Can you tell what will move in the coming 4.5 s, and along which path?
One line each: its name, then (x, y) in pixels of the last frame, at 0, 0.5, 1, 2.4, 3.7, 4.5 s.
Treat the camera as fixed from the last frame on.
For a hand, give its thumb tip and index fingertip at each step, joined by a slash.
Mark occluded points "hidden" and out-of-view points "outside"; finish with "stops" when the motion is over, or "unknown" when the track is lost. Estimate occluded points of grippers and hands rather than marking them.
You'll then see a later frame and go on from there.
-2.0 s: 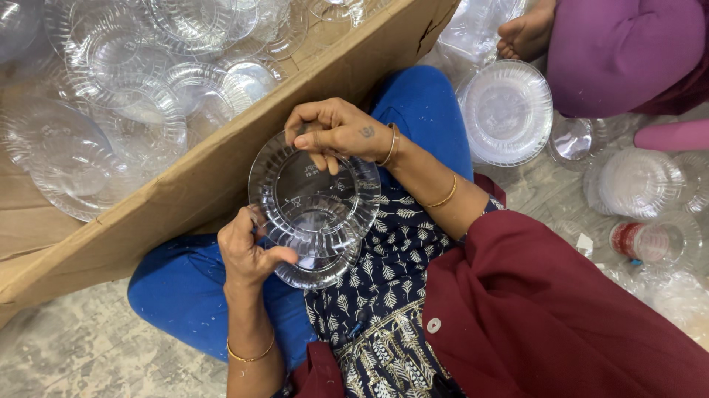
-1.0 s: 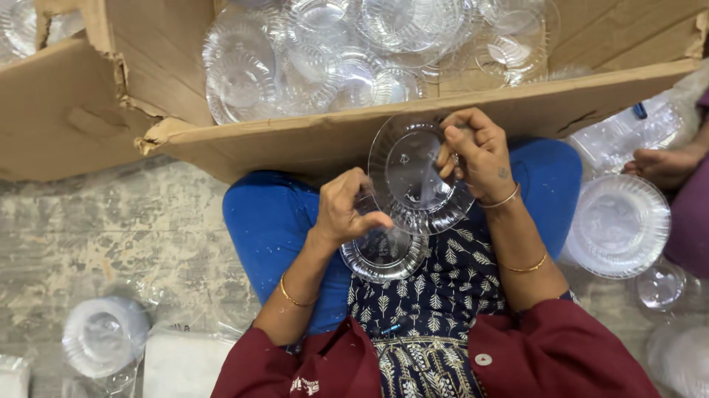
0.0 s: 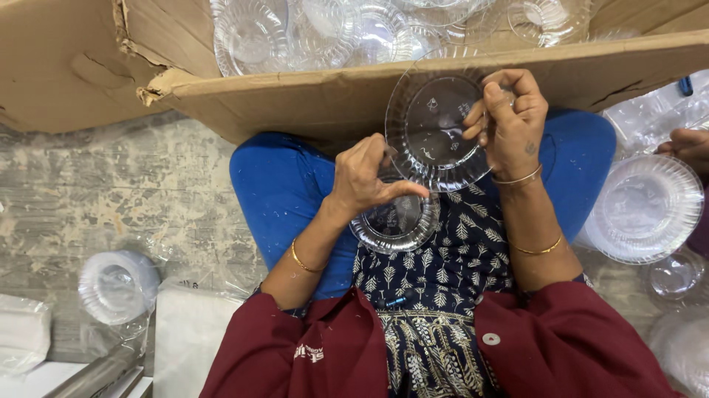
clear plastic plate: (444, 125) (460, 139) (475, 133) (489, 130) (484, 130) (490, 125)
small blue-handled knife: (385, 158) (385, 143) (407, 173) (417, 159) (422, 174) (428, 185)
left hand: (427, 194)/(382, 164) (427, 206)/(389, 142) (439, 200)/(409, 169) (462, 214)/(411, 168) (483, 218)/(418, 179) (481, 208)/(421, 189)
right hand: (491, 83)/(490, 83) (502, 90)/(499, 88) (524, 80)/(523, 79) (554, 79)/(554, 78) (555, 87)/(552, 93) (565, 91)/(560, 92)

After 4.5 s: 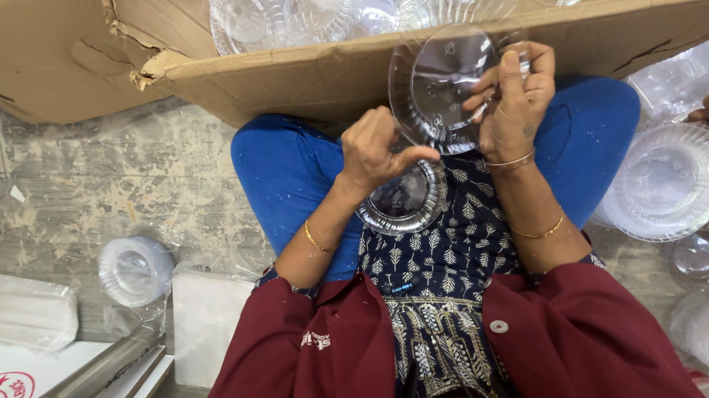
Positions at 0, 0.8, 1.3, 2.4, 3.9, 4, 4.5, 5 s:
clear plastic plate: (452, 84) (449, 81) (451, 77) (414, 94) (444, 98) (442, 97) (433, 92) (414, 107)
small blue-handled knife: (395, 138) (393, 138) (398, 141) (330, 120) (391, 142) (383, 137) (376, 133) (344, 121)
left hand: (440, 156)/(390, 143) (437, 158)/(391, 138) (439, 152)/(392, 143) (354, 107)/(351, 112) (419, 161)/(390, 142) (416, 170)/(386, 141) (403, 139)/(387, 130) (365, 111)/(359, 118)
right hand: (512, 49)/(510, 50) (508, 53)/(507, 54) (511, 50)/(511, 51) (469, 72)/(490, 44) (490, 53)/(492, 52) (492, 52)/(495, 51) (492, 55)/(497, 50) (461, 65)/(455, 62)

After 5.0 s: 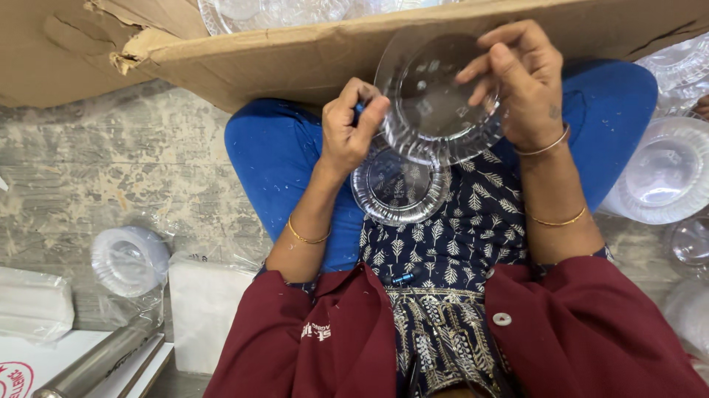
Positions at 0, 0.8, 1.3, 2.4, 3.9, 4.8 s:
clear plastic plate: (443, 94) (450, 80) (430, 68) (476, 74) (668, 141) (668, 141)
clear plastic plate: (400, 179) (400, 179) (400, 179) (400, 179) (400, 179) (412, 157)
small blue-handled knife: (360, 109) (384, 120) (347, 112) (327, 112) (346, 88) (357, 71)
left hand: (385, 99)/(376, 106) (423, 149)/(388, 120) (369, 97)/(361, 111) (345, 96)/(344, 113) (365, 71)/(364, 90) (378, 56)/(371, 79)
right hand: (496, 45)/(488, 41) (516, 41)/(513, 41) (509, 48)/(491, 55) (549, 59)/(549, 53) (524, 95)/(538, 86) (431, 132)/(431, 108)

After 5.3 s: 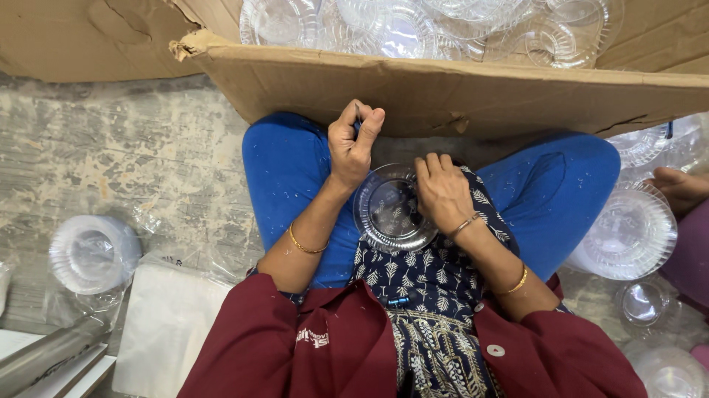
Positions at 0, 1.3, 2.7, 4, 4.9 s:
clear plastic plate: (398, 207) (445, 140) (466, 186) (469, 172) (472, 161)
small blue-handled knife: (358, 123) (383, 122) (423, 154) (427, 139) (423, 139)
left hand: (379, 113)/(370, 130) (406, 117)/(411, 94) (416, 212)/(410, 155) (420, 200)/(417, 146) (421, 194)/(408, 148)
right hand: (425, 187)/(418, 156) (477, 117)/(474, 108) (462, 145)/(449, 144) (467, 133)/(456, 130) (472, 124)/(462, 123)

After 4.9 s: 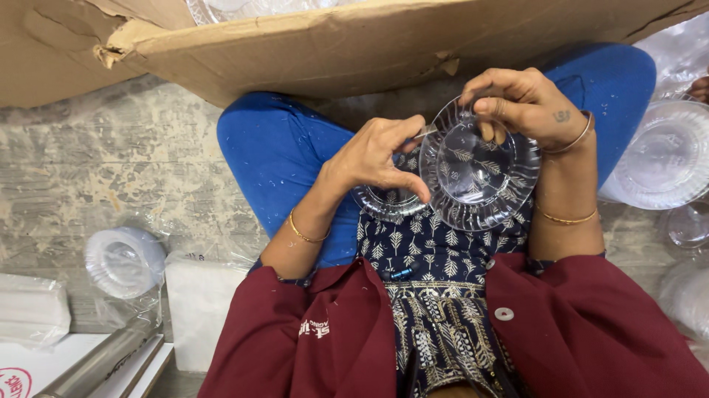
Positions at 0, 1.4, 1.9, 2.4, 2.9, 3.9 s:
clear plastic plate: (480, 163) (484, 159) (486, 145) (482, 149) (479, 142) (486, 114)
small blue-handled knife: (419, 136) (425, 140) (423, 143) (420, 128) (415, 114) (419, 129)
left hand: (425, 202)/(402, 147) (432, 194)/(406, 150) (428, 167)/(412, 154) (428, 192)/(403, 141) (426, 188)/(409, 123) (433, 153)/(407, 134)
right hand: (477, 104)/(465, 103) (484, 105)/(473, 99) (493, 90)/(483, 84) (487, 93)/(476, 88) (487, 86)/(478, 79) (503, 61)/(496, 54)

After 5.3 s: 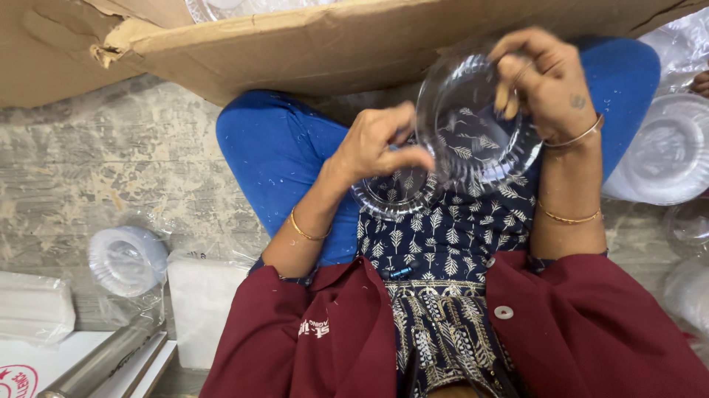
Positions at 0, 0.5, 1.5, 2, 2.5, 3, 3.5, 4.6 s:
clear plastic plate: (481, 119) (481, 109) (479, 95) (479, 93) (480, 92) (479, 94) (485, 86) (484, 86)
small blue-handled knife: (405, 129) (409, 109) (413, 117) (418, 136) (413, 113) (411, 107) (427, 132) (416, 109)
left hand: (433, 170)/(410, 136) (439, 173)/(402, 122) (443, 161)/(408, 130) (446, 186)/(419, 143) (448, 168)/(407, 124) (449, 173)/(407, 114) (456, 154)/(424, 130) (453, 151)/(407, 121)
right hand: (504, 59)/(500, 55) (507, 55)/(503, 53) (517, 44)/(517, 40) (519, 45)/(519, 39) (518, 42)/(519, 36) (521, 45)/(521, 40) (533, 38)/(534, 35) (532, 40)/(530, 37)

